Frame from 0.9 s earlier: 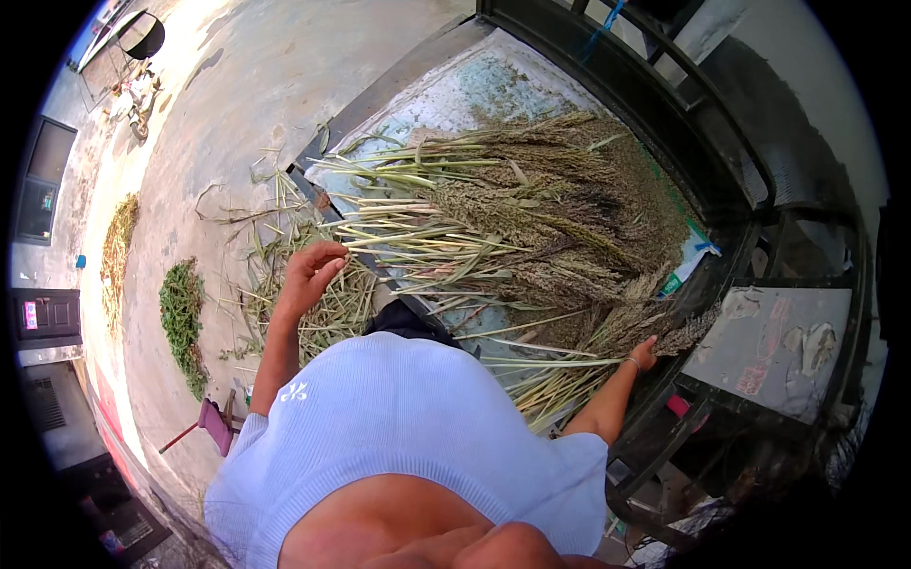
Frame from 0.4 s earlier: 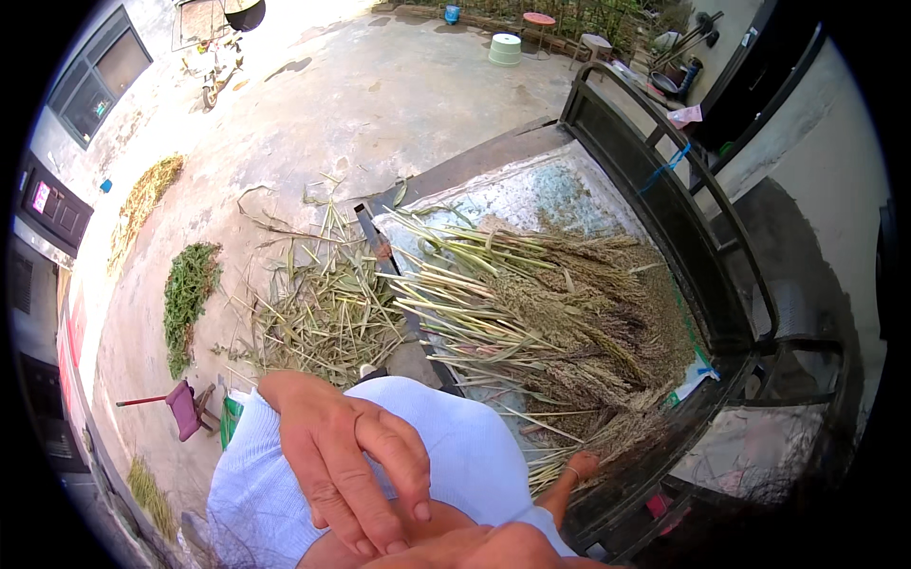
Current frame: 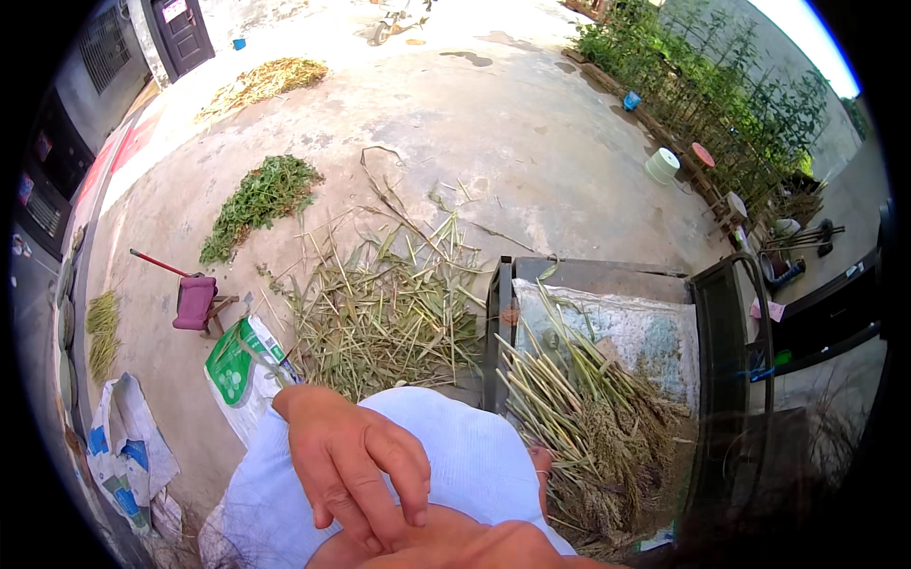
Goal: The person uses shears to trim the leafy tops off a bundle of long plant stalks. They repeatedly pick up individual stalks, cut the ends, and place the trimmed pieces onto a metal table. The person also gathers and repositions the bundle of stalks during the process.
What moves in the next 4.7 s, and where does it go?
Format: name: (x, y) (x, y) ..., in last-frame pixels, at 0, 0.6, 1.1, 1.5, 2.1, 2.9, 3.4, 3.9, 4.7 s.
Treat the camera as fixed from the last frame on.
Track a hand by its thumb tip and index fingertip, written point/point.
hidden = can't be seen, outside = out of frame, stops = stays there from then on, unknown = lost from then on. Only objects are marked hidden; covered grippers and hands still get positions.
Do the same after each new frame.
left hand: (322, 523)/(370, 535) (259, 255)/(292, 252) (383, 174)/(380, 170) (406, 156)/(405, 157) (497, 122)/(498, 125) (555, 165)/(556, 170) unknown
right hand: (525, 450)/(529, 451) (463, 334)/(466, 334) (455, 81)/(445, 77) (508, 109)/(510, 108) (507, 174)/(510, 183) (508, 193)/(508, 201) (511, 171)/(512, 180) (487, 149)/(485, 161) (410, 71)/(420, 82)

